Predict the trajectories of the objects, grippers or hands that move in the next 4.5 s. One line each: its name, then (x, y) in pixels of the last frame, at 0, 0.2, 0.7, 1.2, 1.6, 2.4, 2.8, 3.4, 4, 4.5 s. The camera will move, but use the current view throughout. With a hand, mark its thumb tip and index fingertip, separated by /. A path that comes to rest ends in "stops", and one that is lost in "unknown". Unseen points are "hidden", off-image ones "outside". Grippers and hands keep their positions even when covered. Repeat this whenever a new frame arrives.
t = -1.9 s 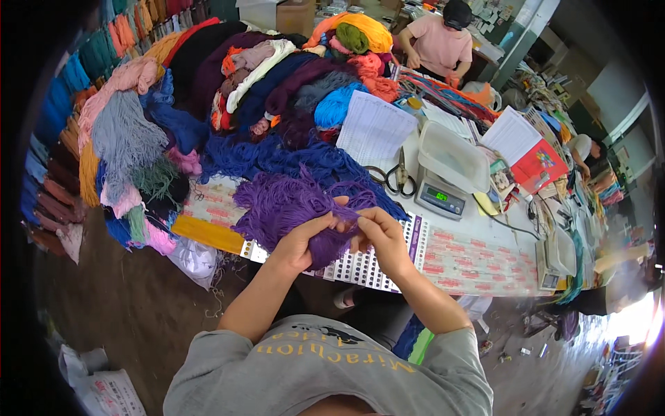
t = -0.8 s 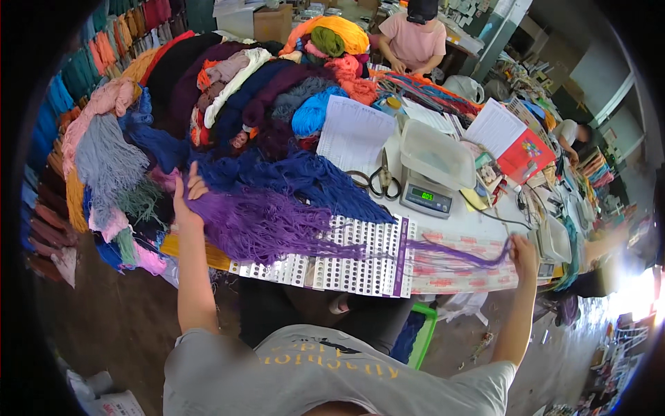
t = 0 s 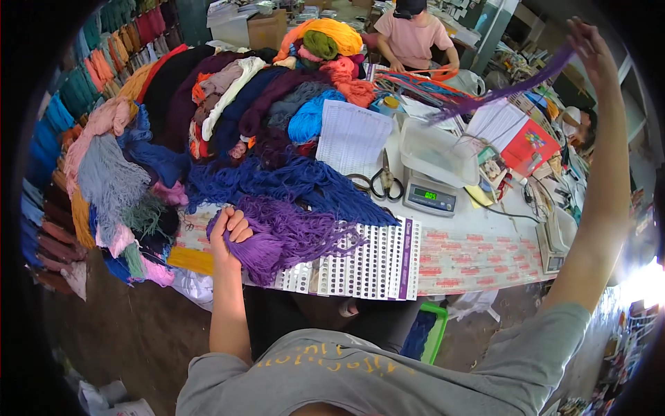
small bunch of purple yarn strands: (511, 89) (483, 115) (450, 152) (440, 167) (440, 167) (440, 167) (430, 171) (293, 251) hidden hidden
left hand: (225, 210)/(229, 214) (227, 207)/(231, 211) (238, 208)/(254, 207) (302, 231)/(319, 236) (320, 243)/(335, 240) (266, 230)/(290, 236) (268, 224)/(296, 219) (283, 227)/(317, 211) (313, 238)/(338, 227) (308, 230)/(332, 221)
right hand: (594, 29)/(580, 24) (537, 44)/(527, 46) (466, 122)/(463, 128) (365, 243)/(360, 238) (325, 259)/(323, 254) (402, 209)/(402, 202) (405, 192)/(406, 191) (335, 245)/(331, 250) (321, 254)/(323, 245) (335, 253)/(334, 265)

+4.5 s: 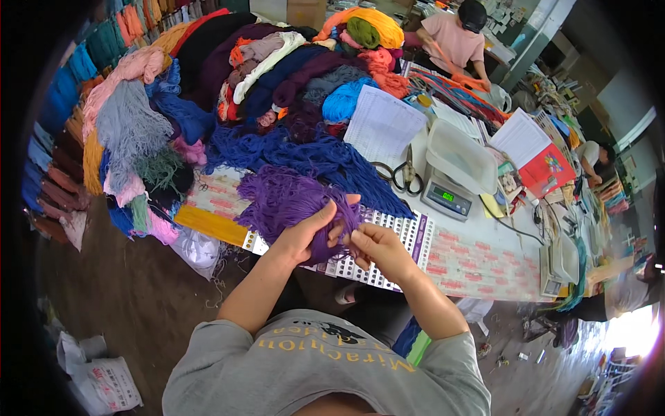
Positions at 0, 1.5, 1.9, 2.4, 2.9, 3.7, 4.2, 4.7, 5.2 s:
large purple yarn bundle: (289, 207) (269, 196) (295, 207) (306, 206) (296, 200) stops
small bunch of purple yarn strands: (348, 214) (484, 261) (512, 141) (471, 161) (465, 163) stops
left hand: (334, 204)/(356, 200) (213, 129)/(225, 122) (265, 158)/(270, 164) (279, 165)/(302, 169) (341, 204)/(354, 211) (336, 204)/(348, 211) (330, 203)/(341, 212) stops
right hand: (355, 232)/(351, 244) (536, 210)/(528, 214) (611, 114)/(603, 108) (480, 157)/(480, 158) (375, 228)/(374, 222) (362, 228)/(355, 233) (352, 235)/(346, 240) unknown

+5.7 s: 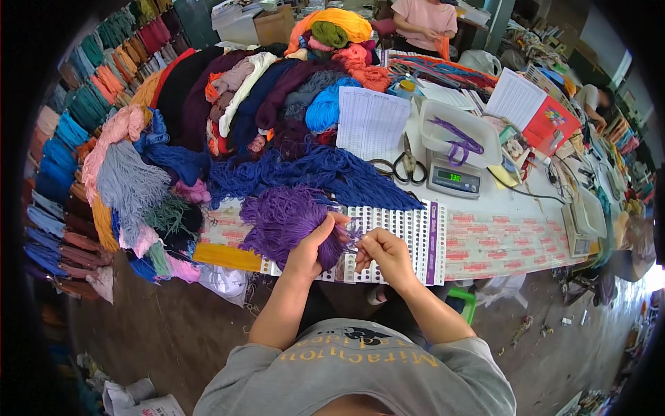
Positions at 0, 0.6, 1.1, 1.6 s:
small bunch of purple yarn strands: (459, 140) (459, 140) (462, 142) (414, 183)
left hand: (328, 217)/(343, 220) (320, 209)/(340, 204) (230, 201)/(255, 176) (269, 201)/(301, 189)
right hand: (367, 238)/(361, 247) (369, 239)/(365, 250) (450, 178)/(452, 171) (366, 264)/(371, 265)

